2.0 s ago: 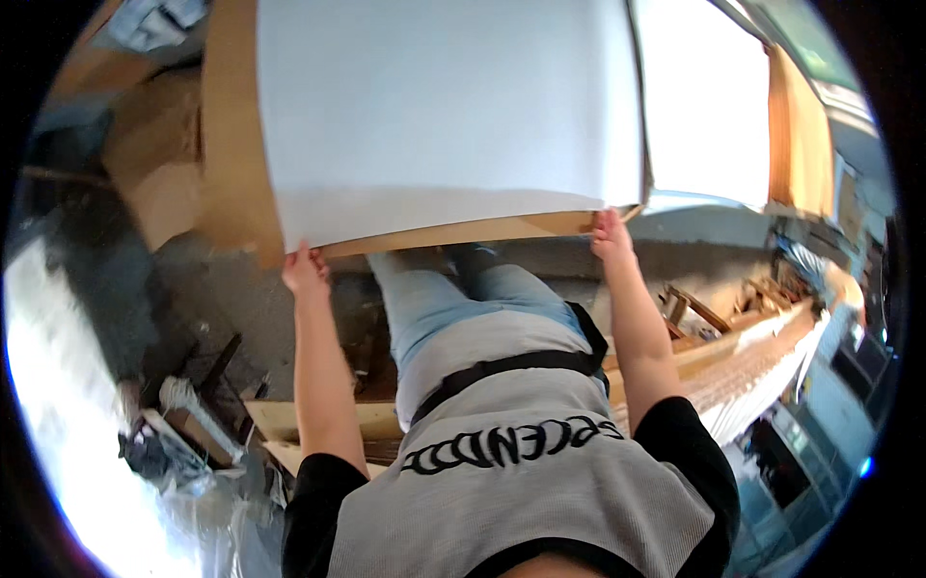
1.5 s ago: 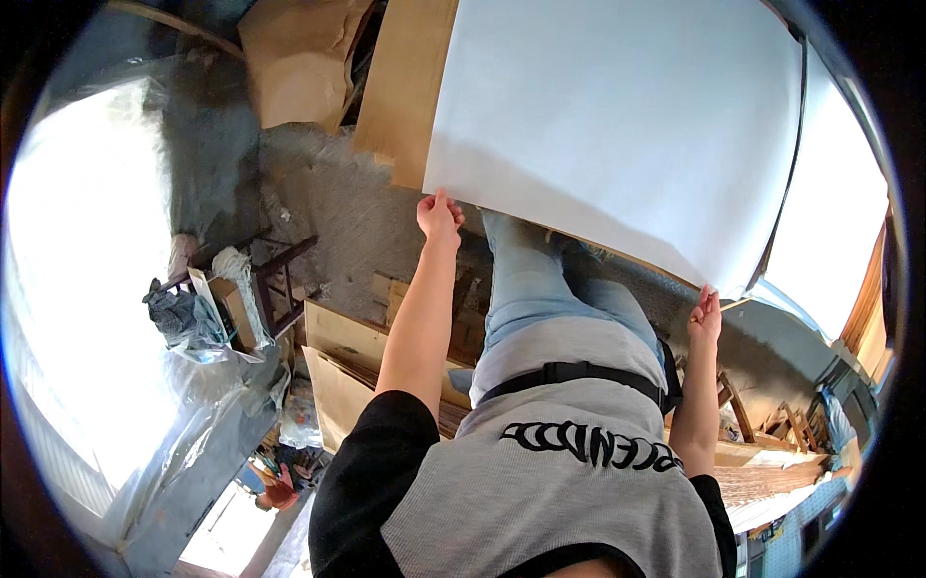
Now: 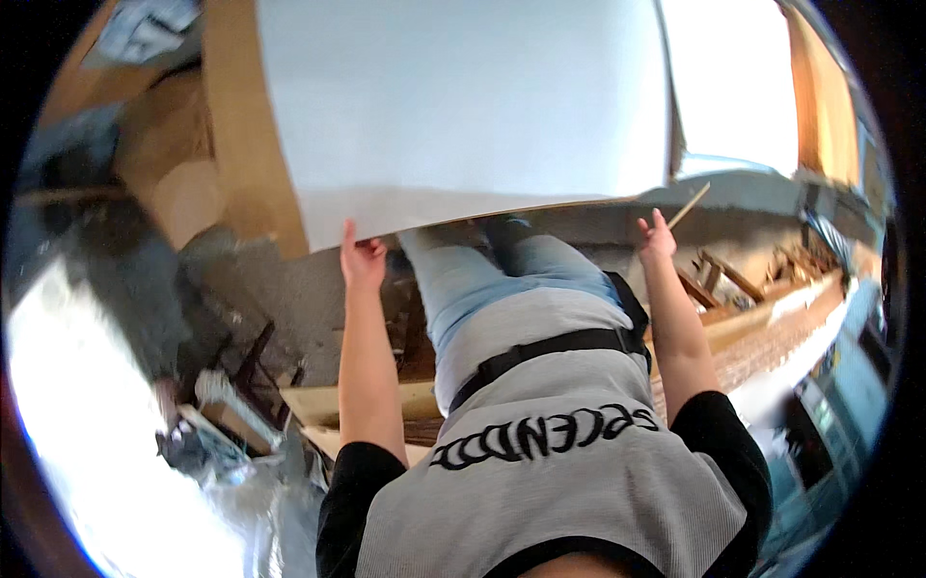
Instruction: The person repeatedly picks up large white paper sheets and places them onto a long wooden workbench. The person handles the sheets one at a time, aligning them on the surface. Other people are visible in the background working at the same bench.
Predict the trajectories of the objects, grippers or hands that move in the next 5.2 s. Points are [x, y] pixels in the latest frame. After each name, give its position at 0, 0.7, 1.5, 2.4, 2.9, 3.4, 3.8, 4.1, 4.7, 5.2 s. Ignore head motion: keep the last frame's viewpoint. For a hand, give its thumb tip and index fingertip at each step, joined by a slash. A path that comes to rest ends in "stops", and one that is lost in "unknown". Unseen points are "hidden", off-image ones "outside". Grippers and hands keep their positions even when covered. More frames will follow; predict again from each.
large white paper sheet: [463, 98] [470, 70] [510, 62] [808, 458] [733, 496] [692, 510] [671, 516] [651, 464] [644, 450] [655, 442]
bunch of brown kraft paper sheets: [243, 123] [241, 84] [274, 21] [823, 459] [819, 514] [701, 540] [745, 488] [711, 439] [702, 419] [707, 413]
thin wooden stick: [680, 214] [637, 197] [658, 212] [793, 452] [701, 509] [611, 539] [551, 549] [556, 460] [536, 435] [530, 442]
left hand: [349, 223]/[361, 223] [345, 215]/[358, 220] [309, 224]/[326, 228] unknown
right hand: [660, 211]/[654, 213] [615, 192]/[613, 206] [631, 211]/[624, 223] [766, 451]/[763, 440] outside outside [565, 536]/[561, 525] [566, 455]/[560, 449] [547, 431]/[535, 428] [542, 436]/[532, 431]

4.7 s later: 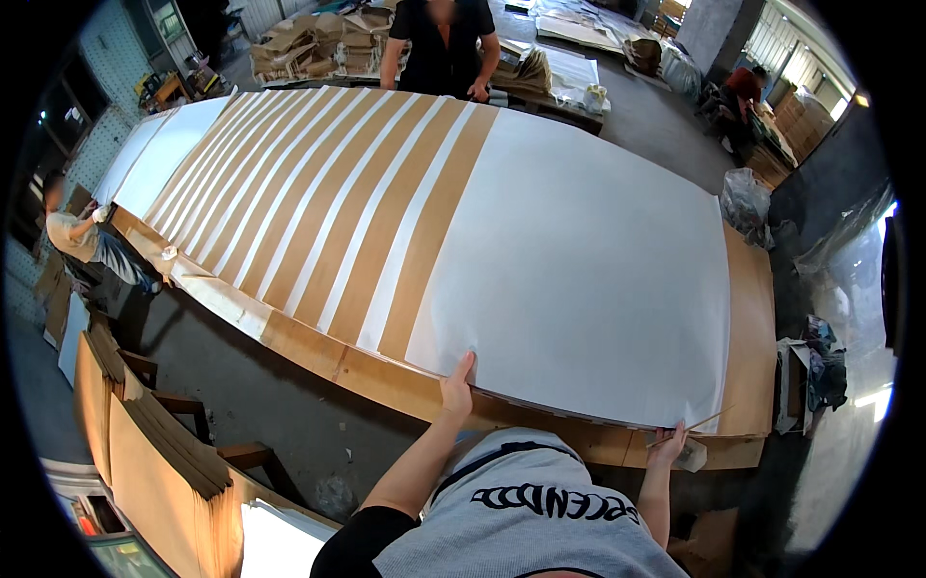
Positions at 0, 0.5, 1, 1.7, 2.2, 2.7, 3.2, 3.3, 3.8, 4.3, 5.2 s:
large white paper sheet: [579, 263] [575, 276] [571, 280] [572, 275] [576, 297] [577, 306] [588, 291] [593, 290] [589, 278] [578, 278] [586, 272]
bunch of brown kraft paper sheets: [438, 224] [424, 240] [419, 245] [421, 241] [426, 258] [443, 232] [453, 208] [454, 204] [440, 213] [431, 226] [425, 229]
left hand: [469, 355]/[467, 346] [412, 360]/[417, 368] [403, 353]/[408, 363] [402, 353]/[406, 362] [426, 361]/[416, 356] [443, 379]/[445, 373] [435, 376]/[438, 374] [433, 376]/[436, 373] [436, 380]/[438, 376] [447, 383]/[446, 379] [451, 383]/[451, 377]
right hand: [683, 423]/[683, 417] [689, 421]/[686, 414] [689, 421]/[686, 414] [686, 420]/[685, 412] [684, 424]/[683, 418] [676, 426]/[675, 423] [671, 428]/[663, 431] [669, 428]/[661, 431] [672, 422]/[666, 423] [677, 431]/[670, 434] [681, 425]/[670, 431]

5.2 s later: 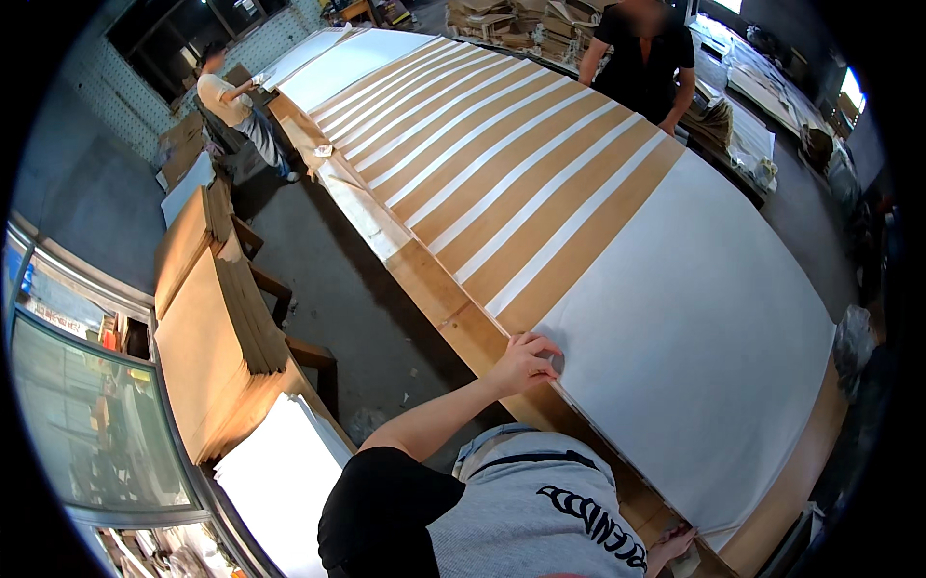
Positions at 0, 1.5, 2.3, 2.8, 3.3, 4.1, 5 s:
large white paper sheet: [702, 340] [711, 354] [743, 392] stops
bunch of brown kraft paper sheets: [596, 231] [646, 225] [646, 225] hidden hidden hidden hidden
thin wooden stick: [709, 532] hidden outside outside outside outside outside
left hand: [550, 381]/[553, 376] [544, 375]/[548, 370] [635, 399]/[637, 400] [669, 563]/[667, 570] outside outside outside
right hand: [699, 527]/[687, 527] [673, 560]/[661, 555] outside outside outside outside outside

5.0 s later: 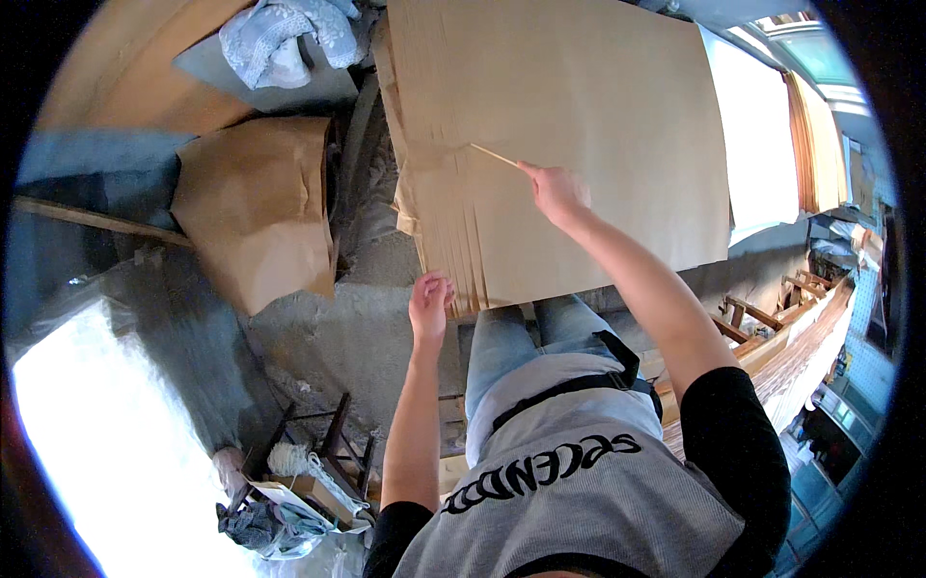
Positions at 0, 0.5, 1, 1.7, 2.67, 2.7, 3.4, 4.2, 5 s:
thin wooden stick: [499, 158] [486, 161] [682, 210] [702, 237] [722, 215] [723, 215] [664, 243] [505, 308] [543, 311]
bunch of brown kraft paper sheets: [579, 137] [580, 156] [575, 178] [576, 188] [620, 162] [621, 163] [577, 139] [467, 99] [670, 233]
large white paper sheet: hidden hidden hidden hidden hidden hidden hidden [513, 273] [518, 322]
large white paper sheet: [755, 137] [755, 137] [755, 137] [755, 137] [751, 166] [751, 168] [757, 136] [660, 201] [586, 168]
left hand: [442, 281]/[441, 274] [447, 241]/[444, 237] [491, 300]/[491, 284] [548, 284]/[551, 287] [537, 298]/[538, 302] [538, 298]/[539, 303] [544, 293]/[549, 297] [564, 273]/[568, 270] [560, 282]/[566, 278]
right hand: [531, 179]/[516, 167] [537, 192]/[521, 176] [693, 235]/[691, 224] [718, 258]/[714, 253] [723, 231]/[722, 233] [723, 230]/[722, 232] [762, 210]/[758, 211] [543, 286]/[546, 280] [571, 308]/[577, 299]

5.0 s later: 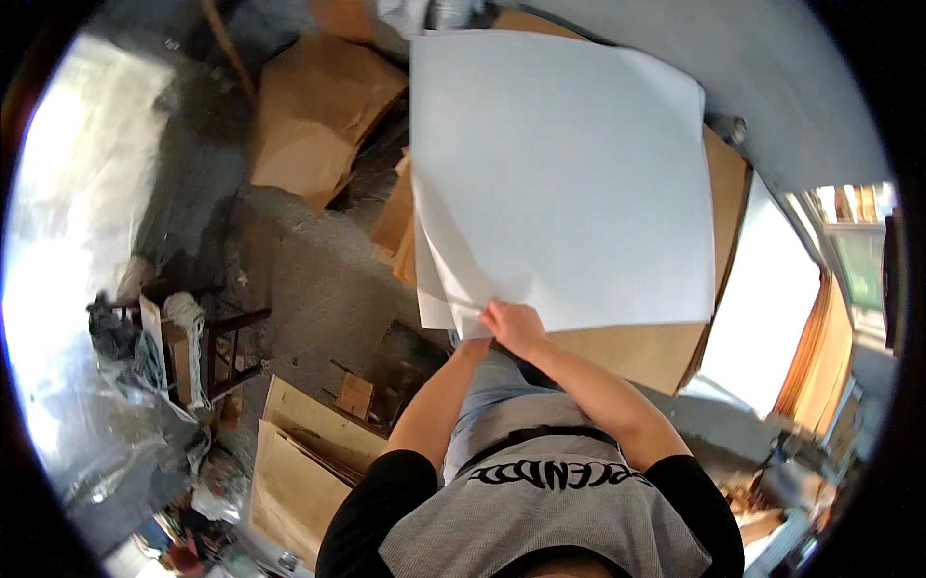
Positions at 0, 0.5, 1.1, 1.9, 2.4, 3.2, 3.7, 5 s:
thin wooden stick: [460, 303] [677, 286] [687, 318] [694, 350] [688, 359] [696, 328] [696, 329] [663, 327]
bunch of brown kraft paper sheets: [629, 347] [615, 357] [627, 344] [607, 340] [602, 341] [595, 349] [598, 356] [568, 346]
large white paper sheet: [433, 296] [522, 253] [580, 200] [580, 186] [580, 192] [572, 197] [592, 212] [577, 209]
large white paper sheet: [564, 181] [573, 212] [821, 366] [758, 338] [758, 337] [761, 324] stops
left hand: [497, 309]/[505, 312] [478, 305]/[486, 310] [468, 297]/[472, 301] [466, 293]/[472, 299] [466, 298]/[471, 301] [455, 304]/[460, 308] [458, 309]/[463, 312] [489, 309]/[493, 320]
right hand: [486, 318]/[497, 316] [662, 303]/[659, 309] unknown

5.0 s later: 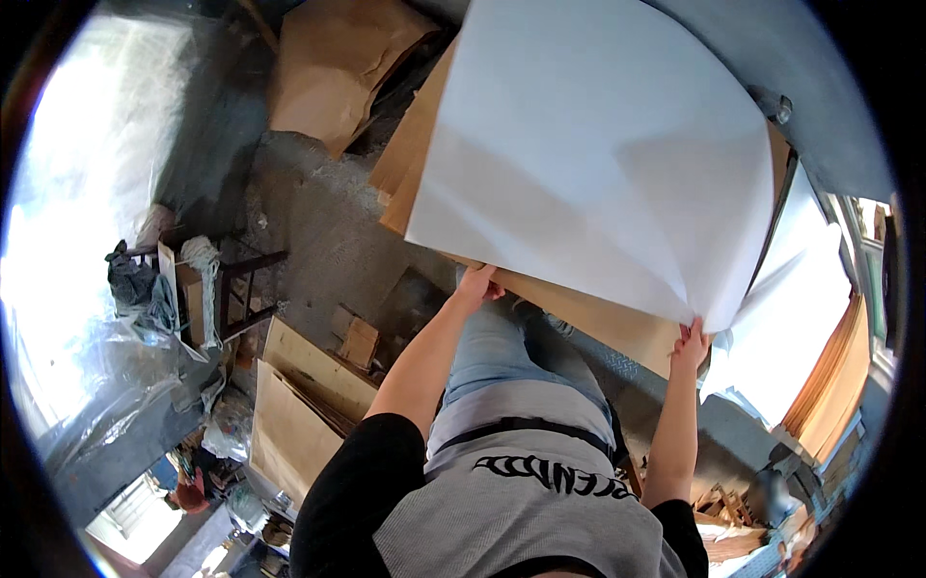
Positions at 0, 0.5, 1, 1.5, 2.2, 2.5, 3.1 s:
thin wooden stick: [686, 303] [672, 337] [668, 344] [660, 342] [650, 366] [643, 362] [655, 367]
bunch of brown kraft paper sheets: [579, 308] [444, 122] [437, 138] [432, 138] [447, 84] [478, 65] [496, 73]
large white paper sheet: [600, 159] [614, 201] [620, 211] [607, 215] [602, 207] [617, 202] [632, 205]
left hand: [497, 259]/[501, 271] [490, 277]/[490, 274] [436, 230]/[442, 239] [429, 230]/[436, 243] [415, 226]/[419, 228] [407, 221]/[413, 224] [434, 223]/[440, 233]
right hand: [698, 319]/[696, 321] [679, 359]/[674, 362] [674, 363]/[670, 366] [668, 366]/[663, 368] [639, 368]/[626, 368] [634, 354]/[622, 356] [639, 360]/[632, 364]

